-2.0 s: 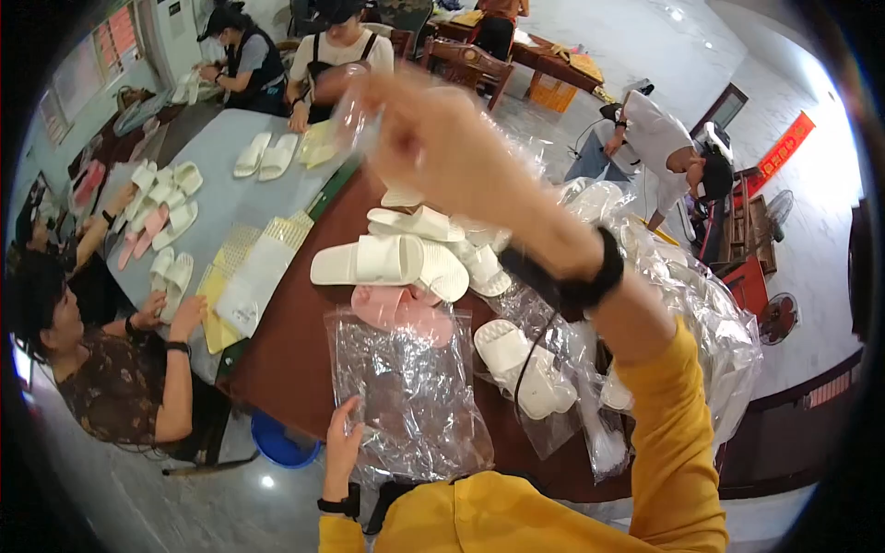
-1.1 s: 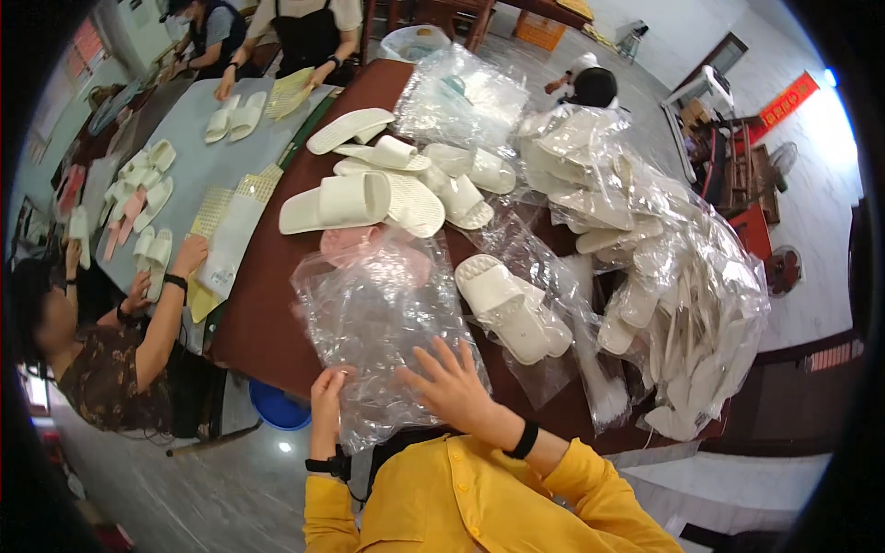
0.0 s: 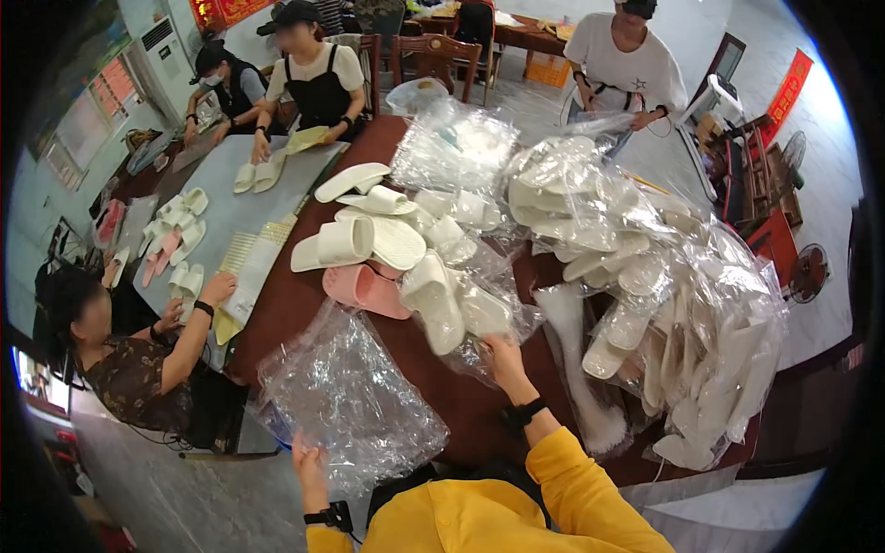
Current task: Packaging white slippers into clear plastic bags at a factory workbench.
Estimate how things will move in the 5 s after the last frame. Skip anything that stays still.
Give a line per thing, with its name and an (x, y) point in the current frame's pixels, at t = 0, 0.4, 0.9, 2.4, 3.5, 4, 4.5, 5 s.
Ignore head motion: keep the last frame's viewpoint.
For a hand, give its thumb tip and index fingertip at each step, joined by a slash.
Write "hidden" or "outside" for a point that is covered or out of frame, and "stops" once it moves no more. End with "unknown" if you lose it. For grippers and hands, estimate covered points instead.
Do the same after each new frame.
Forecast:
stack of clear plastic bags: (351, 401) (356, 390) (359, 409) (367, 365) (450, 376) (464, 370) (461, 373) (453, 377)
clear plastic bag: (463, 307) (313, 227) (275, 305) hidden hidden hidden hidden hidden
pair of white slippers: (454, 301) (357, 251) (345, 314) stops
clear plastic bag: hidden hidden hidden (614, 340) (349, 228) (334, 201) (270, 127) (462, 343)
pair of white slippers: hidden hidden hidden (614, 340) (365, 231) (354, 229) (321, 212) (354, 258)
left hand: (317, 452)/(301, 427) (319, 439)/(306, 414) (316, 435)/(308, 408) (336, 380)/(334, 370) (399, 391)/(394, 377) (417, 387)/(412, 372) (411, 383)/(405, 369) (410, 370)/(411, 363)
right hand: (485, 336)/(489, 326) (309, 192)/(311, 173) (347, 389)/(293, 370) (596, 381)/(595, 373) (354, 209)/(364, 197) (334, 144)/(342, 151) (279, 96)/(269, 59) (480, 420)/(435, 405)

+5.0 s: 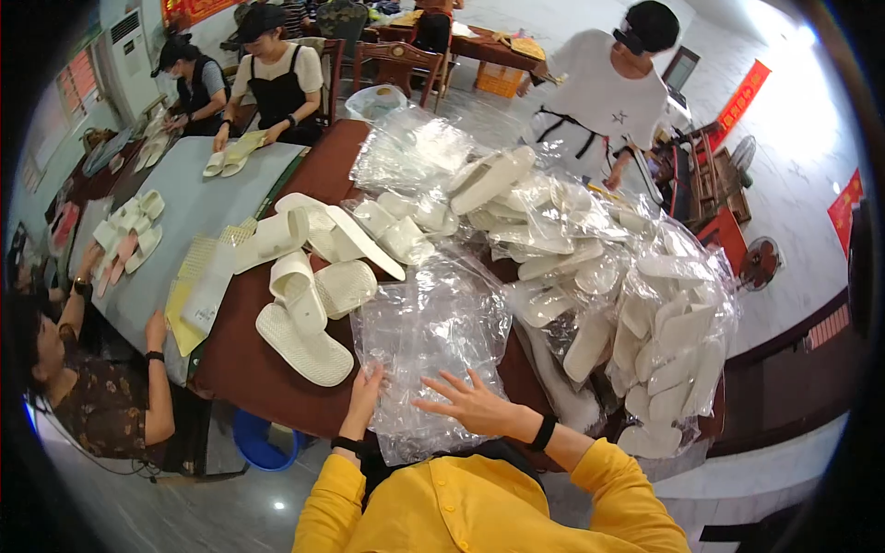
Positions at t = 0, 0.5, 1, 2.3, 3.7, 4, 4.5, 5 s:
stack of clear plastic bags: (429, 373) (429, 360) (421, 361) (344, 393) (443, 357) (436, 356) (406, 367) (356, 377)
clear plastic bag: (588, 346) (588, 346) (588, 346) (499, 298) (437, 349) (437, 348) hidden hidden
white slipper: (588, 346) (588, 346) (588, 346) (499, 293) (309, 346) stops
white slipper: hidden hidden hidden (518, 347) (339, 291) stops
clear plastic bag: hidden hidden hidden hidden hidden hidden (617, 353) (551, 343)
pair of white slippers: hidden hidden hidden hidden hidden hidden (617, 353) (543, 345)
left hand: (383, 370)/(383, 363) (374, 369)/(376, 357) (375, 384)/(368, 363) (314, 441)/(300, 417) (394, 391)/(394, 377) (377, 394)/(380, 382) (360, 396)/(358, 378) (328, 407)/(322, 391)
right hand: (461, 413)/(417, 400) (422, 430)/(406, 411) (452, 407)/(446, 379) (528, 292)/(539, 286) (404, 410)/(405, 407) (395, 423)/(394, 417) (610, 370)/(596, 372) (554, 371)/(551, 367)

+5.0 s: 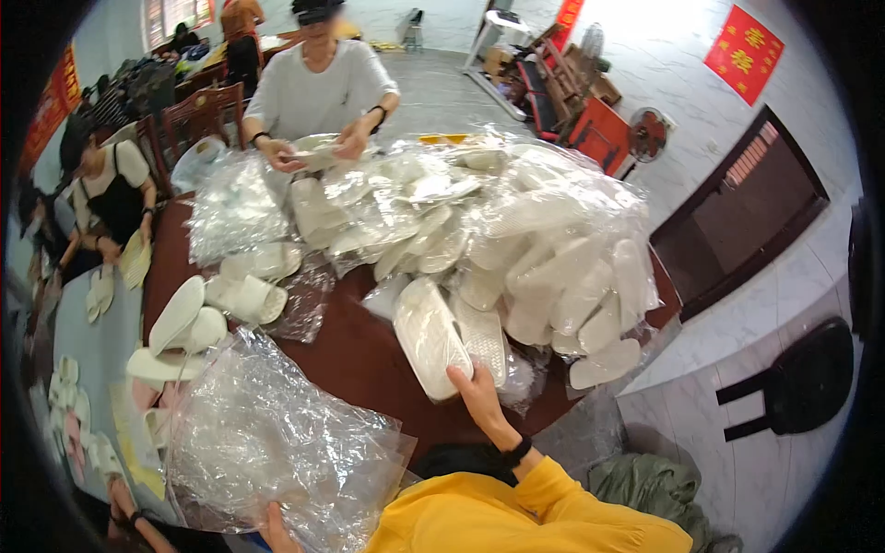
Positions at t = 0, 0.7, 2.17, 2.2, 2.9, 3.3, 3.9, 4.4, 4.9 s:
stack of clear plastic bags: (288, 449) (262, 523) (295, 424) (290, 425) (272, 460) (277, 483) (275, 485) (257, 537) (274, 544)
clear plastic bag: (434, 339) (70, 339) (296, 415) (290, 414) hidden hidden hidden hidden hidden
pair of white slippers: (433, 339) (134, 370) (165, 350) (165, 350) (165, 350) hidden hidden hidden hidden
clear plastic bag: hidden hidden (478, 373) (478, 373) (475, 370) (469, 363) (473, 363) (252, 391) (224, 397)
pair of white slippers: hidden hidden (478, 372) (478, 372) (475, 368) (464, 356) (478, 371) (251, 389) (215, 388)
left hand: (281, 488)/(270, 476) (270, 518)/(262, 508) (277, 463)/(270, 451) (277, 463)/(270, 450) (245, 513)/(242, 504) (249, 549)/(246, 541) (270, 551)/(270, 544) outside outside
right hand: (451, 366)/(449, 359) (32, 254)/(51, 273) (376, 474)/(360, 466) (380, 466)/(361, 455) (509, 391)/(521, 390) (525, 378)/(531, 374) (452, 342)/(447, 333) (327, 381)/(329, 375) (248, 374)/(245, 359)

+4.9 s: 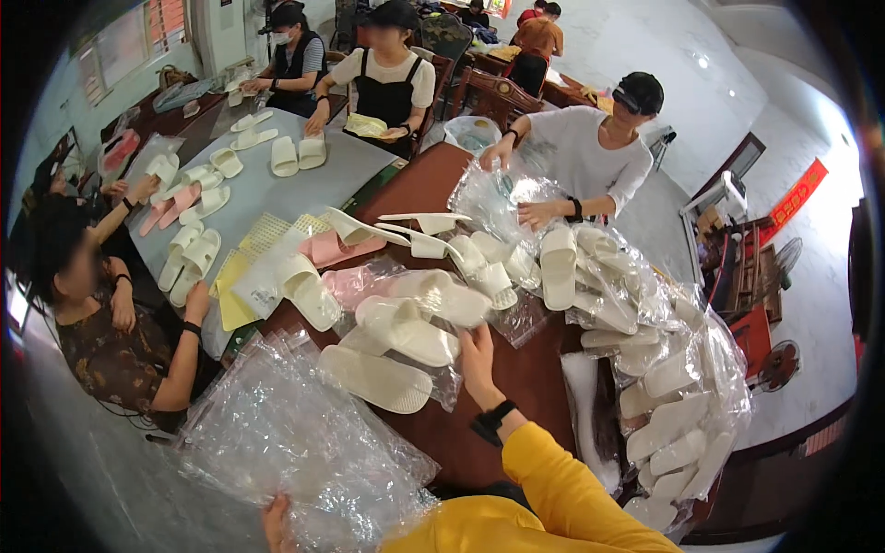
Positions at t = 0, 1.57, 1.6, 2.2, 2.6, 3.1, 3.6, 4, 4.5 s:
stack of clear plastic bags: (304, 449) (518, 420) (520, 419) (506, 420) (519, 421) (565, 453) stops
white slipper: (375, 379) (375, 379) (375, 379) (375, 379) (375, 379) (375, 379) (375, 379) (395, 335) (472, 365)
white slipper: (454, 337) (454, 337) (454, 337) (454, 337) (454, 337) (454, 337) (454, 337) (431, 312) (532, 383)
clear plastic bag: (419, 325) (488, 400) (490, 400) hidden hidden hidden hidden hidden hidden
pair of white slippers: (422, 314) (462, 282) stops
bag of white plastic ties: (592, 415) (592, 415) (592, 415) (587, 417) (644, 412) (538, 433) (526, 438) (528, 438) (535, 450)
left hand: (281, 496)/(281, 491) (430, 417)/(434, 410) (428, 417)/(430, 408) (437, 426)/(438, 404) (458, 444)/(451, 424) (507, 528)/(503, 531) (408, 419)/(425, 387) (382, 368)/(387, 331) (431, 341)/(458, 317)
right hand: (461, 328)/(465, 316) (459, 476)/(455, 475) (457, 477)/(453, 476) (588, 464)/(594, 449) (657, 428)/(658, 419) (541, 478)/(546, 458) (549, 484)/(548, 465) (579, 484)/(595, 466) (593, 487)/(595, 481)

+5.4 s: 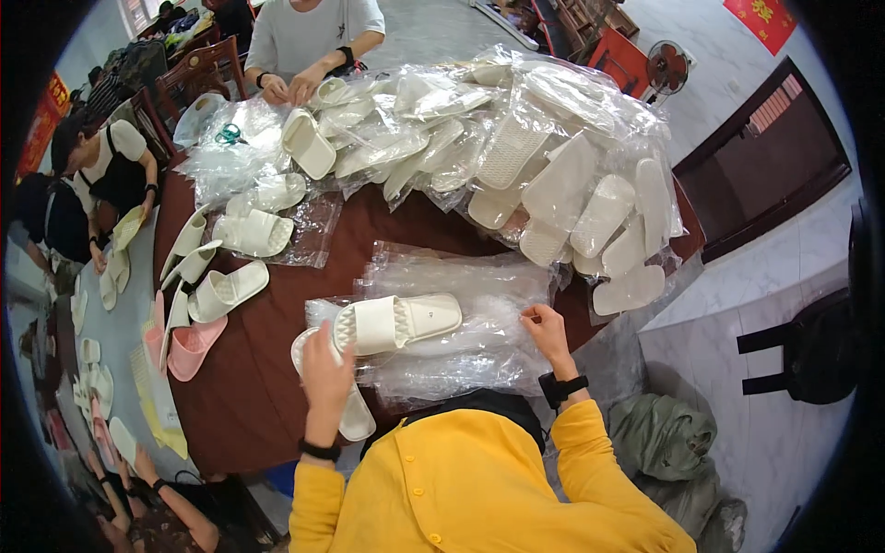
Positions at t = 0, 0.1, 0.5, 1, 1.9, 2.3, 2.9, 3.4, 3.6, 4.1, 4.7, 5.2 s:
white slipper: (398, 322) (397, 321) (389, 341) (382, 367) (335, 380) (335, 380) (374, 360) stops
left hand: (352, 350)/(323, 320) (388, 335)/(355, 302) (368, 353)/(363, 311) (361, 367)/(387, 341) (415, 431)/(415, 405) (364, 450)/(359, 444) (376, 450)/(370, 448) (361, 412)/(355, 413) (357, 402)/(351, 402) (360, 398)/(347, 388) (371, 390)/(353, 374) (327, 401)/(323, 383)
right hand: (524, 318)/(527, 313) (524, 318)/(526, 314) (527, 315)/(530, 313) (575, 303)/(576, 301) (414, 420)/(401, 420) (470, 337)/(467, 331) (406, 398)/(394, 374) (400, 407)/(381, 383) (399, 326)/(392, 318) (355, 308)/(348, 292) (311, 366)/(296, 360) (337, 360)/(328, 356)

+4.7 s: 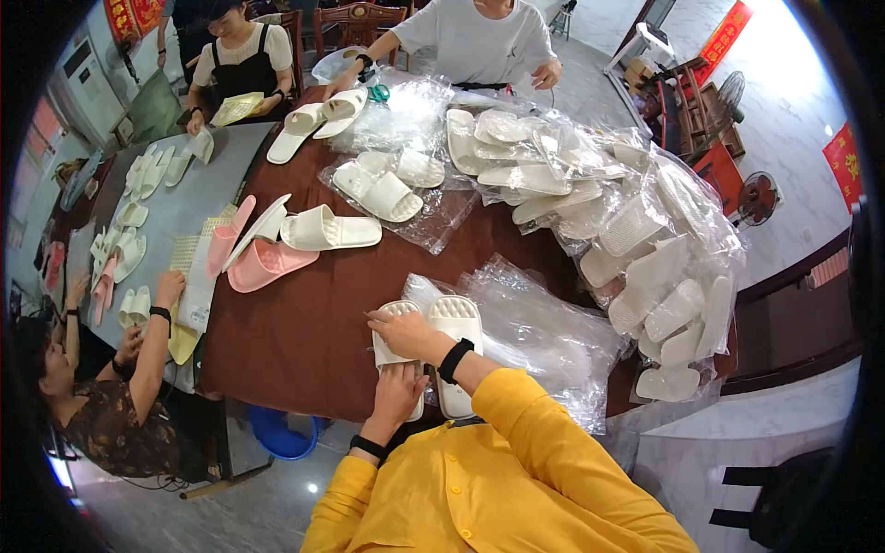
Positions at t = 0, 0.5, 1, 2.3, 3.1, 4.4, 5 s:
white slipper: (400, 358) (399, 359) (399, 359) (399, 359) (409, 363) (314, 327) (314, 327)
white slipper: (456, 353) (456, 353) (456, 353) (456, 353) (462, 356) (336, 284) (336, 284)
bagged pair of white slippers: (672, 310) (672, 310) (672, 310) (672, 310) (672, 310) (678, 307) (623, 330)
left hand: (426, 381)/(415, 359) (390, 373)/(398, 355) (420, 341)/(420, 329) (429, 345)/(433, 340) (429, 353)/(430, 350) (393, 355)/(394, 344) (433, 366)/(435, 352)
right hand: (380, 335)/(367, 324) (422, 340)/(414, 333) (431, 347)/(424, 337) (450, 341)/(445, 333) (444, 355)/(446, 346) (655, 320)/(661, 330) (590, 334)/(575, 322)

